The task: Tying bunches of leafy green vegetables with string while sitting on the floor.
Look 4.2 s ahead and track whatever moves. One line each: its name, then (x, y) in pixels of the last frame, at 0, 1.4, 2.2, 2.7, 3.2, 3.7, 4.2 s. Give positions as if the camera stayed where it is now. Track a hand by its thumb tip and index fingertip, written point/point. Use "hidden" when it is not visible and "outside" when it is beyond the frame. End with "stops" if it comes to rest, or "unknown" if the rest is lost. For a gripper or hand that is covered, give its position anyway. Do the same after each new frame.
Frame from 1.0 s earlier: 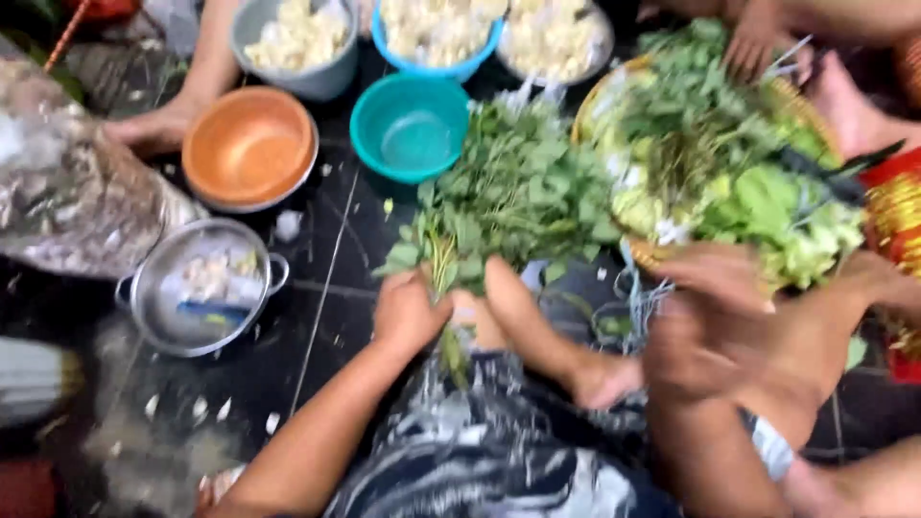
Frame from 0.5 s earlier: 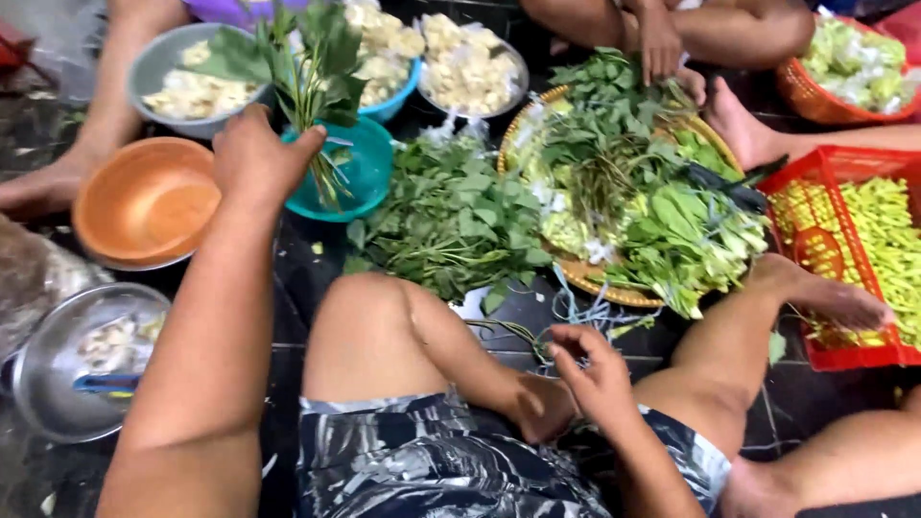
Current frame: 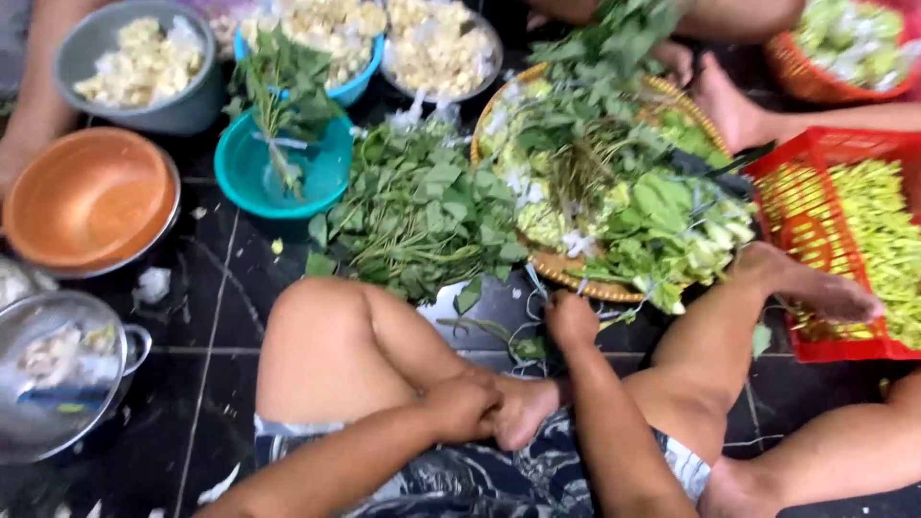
light blue string: (538, 285) (388, 357) (414, 408) stops
loose leafy green stems: (417, 216) (417, 216) (417, 216) (414, 215) (413, 214) (413, 214) (397, 215)
left hand: (493, 419)/(492, 405) (295, 367)/(317, 362) (389, 260)/(380, 242) (397, 218)/(385, 215) (366, 230)/(355, 219) (406, 260)/(381, 238) (381, 227)/(382, 225)
right hand: (546, 305)/(553, 308) (484, 321)/(478, 333) (516, 328)/(511, 337) (529, 315)/(529, 314) (490, 277)/(496, 266) (465, 261)/(472, 257) (523, 246)/(517, 228)

